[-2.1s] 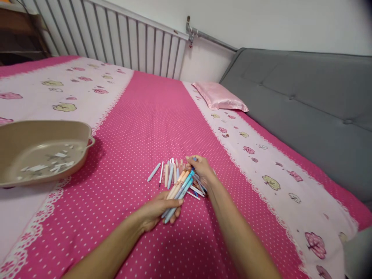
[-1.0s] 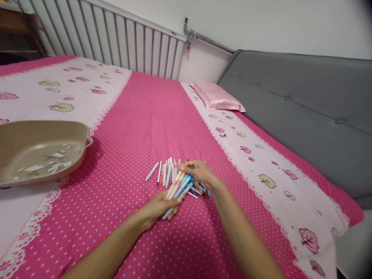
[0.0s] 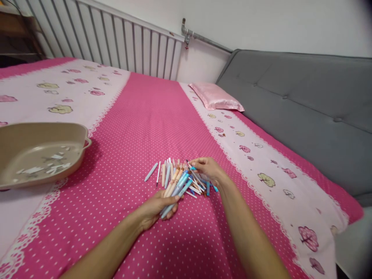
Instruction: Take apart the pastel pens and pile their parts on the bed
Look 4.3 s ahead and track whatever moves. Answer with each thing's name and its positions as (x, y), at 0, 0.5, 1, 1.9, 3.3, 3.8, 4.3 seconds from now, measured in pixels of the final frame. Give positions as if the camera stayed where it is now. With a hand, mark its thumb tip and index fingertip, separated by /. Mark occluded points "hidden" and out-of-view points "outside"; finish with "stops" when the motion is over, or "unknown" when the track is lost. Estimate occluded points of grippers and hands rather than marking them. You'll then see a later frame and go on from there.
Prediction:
peach pastel pen: (171, 184) (170, 183) (193, 216) (187, 195) (187, 186) (182, 186) (165, 170)
blue pen with turquoise cap: (177, 198) (178, 198) (182, 203) (189, 213) stops
left hand: (182, 197)/(180, 199) (184, 197)/(182, 200) (185, 216)/(187, 206) (183, 199)/(186, 191) (178, 190)/(177, 187) (169, 180)/(168, 202) (162, 174)/(163, 183)
right hand: (188, 165)/(188, 166) (184, 171)/(188, 181) (203, 214)/(200, 199) (192, 194)/(187, 199) (197, 188)/(194, 184) (206, 178)/(204, 179) (208, 170)/(203, 172)

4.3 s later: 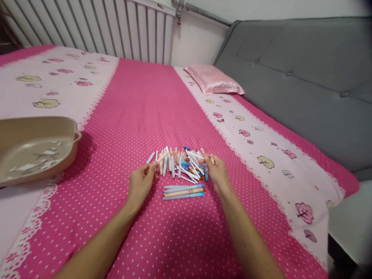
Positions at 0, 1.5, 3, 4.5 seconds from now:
pale blue pastel pen: (183, 187) (184, 185) (185, 180) (153, 161)
left hand: (157, 163)/(160, 172) (178, 187)/(182, 181) (173, 174)/(170, 191) (177, 192)/(177, 186)
right hand: (204, 156)/(201, 159) (192, 184)/(194, 194) (199, 180)/(195, 178) (207, 167)/(203, 153)

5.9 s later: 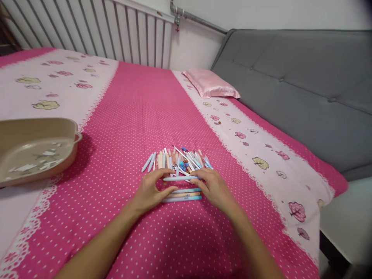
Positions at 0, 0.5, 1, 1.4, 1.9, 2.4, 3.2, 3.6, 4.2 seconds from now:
pale blue pastel pen: (181, 178) (179, 179) (174, 174) (175, 176) (155, 164) hidden hidden hidden hidden
blue pen with turquoise cap: (184, 191) (184, 191) (184, 191) (184, 191) (184, 191) (182, 192) (183, 187) (184, 186) (184, 181)
left hand: (175, 184)/(173, 175) (173, 180)/(171, 180) (163, 170)/(160, 185) (162, 170)/(159, 182) (164, 172)/(157, 164) (176, 193)/(174, 192) (176, 189)/(179, 185) (175, 183)/(172, 192) (172, 180)/(173, 184)
right hand: (192, 179)/(188, 177) (191, 179)/(187, 175) (204, 168)/(201, 166) (194, 174)/(200, 183) (197, 164)/(198, 165) (207, 166)/(202, 159) (189, 184)/(193, 195) (188, 186)/(186, 187) (195, 180)/(191, 178)

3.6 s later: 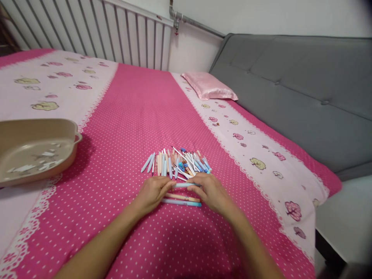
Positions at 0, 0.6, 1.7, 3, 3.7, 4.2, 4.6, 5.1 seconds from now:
blue pen with turquoise cap: (184, 185) (183, 180) (154, 168) hidden hidden hidden hidden hidden
peach pastel pen: (183, 198) (183, 198) (183, 198) (182, 184) (179, 182) (179, 181) (180, 179) (179, 182)
left hand: (174, 183)/(171, 192) (172, 180)/(172, 184) (157, 171)/(150, 165) (176, 188)/(177, 183) (176, 187)/(176, 179) (171, 178)/(171, 185) (169, 176)/(168, 186) (169, 176)/(166, 191)
right hand: (188, 186)/(186, 187) (194, 180)/(190, 179) (194, 165)/(195, 165) (187, 186)/(191, 196) (191, 183)/(186, 179) (189, 180)/(185, 177) (194, 179)/(190, 176) (193, 180)/(190, 184)

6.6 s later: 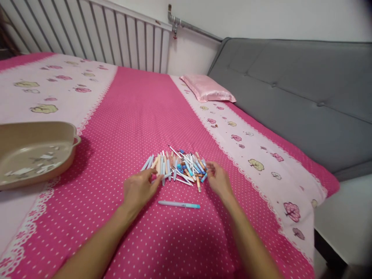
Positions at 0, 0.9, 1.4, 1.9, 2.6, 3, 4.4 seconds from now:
blue pen with turquoise cap: (179, 205) (181, 190) (181, 184) (181, 180) (160, 179) hidden hidden
left hand: (162, 178)/(157, 177) (175, 192)/(178, 189) (178, 192)/(178, 183) (169, 177)/(168, 196) (155, 167)/(153, 174) (161, 171)/(152, 165) unknown
right hand: (209, 171)/(204, 165) (186, 190)/(186, 201) (189, 186)/(187, 184) (200, 177)/(196, 175) (200, 165)/(198, 168) (185, 167)/(189, 154) (271, 189)/(273, 183)

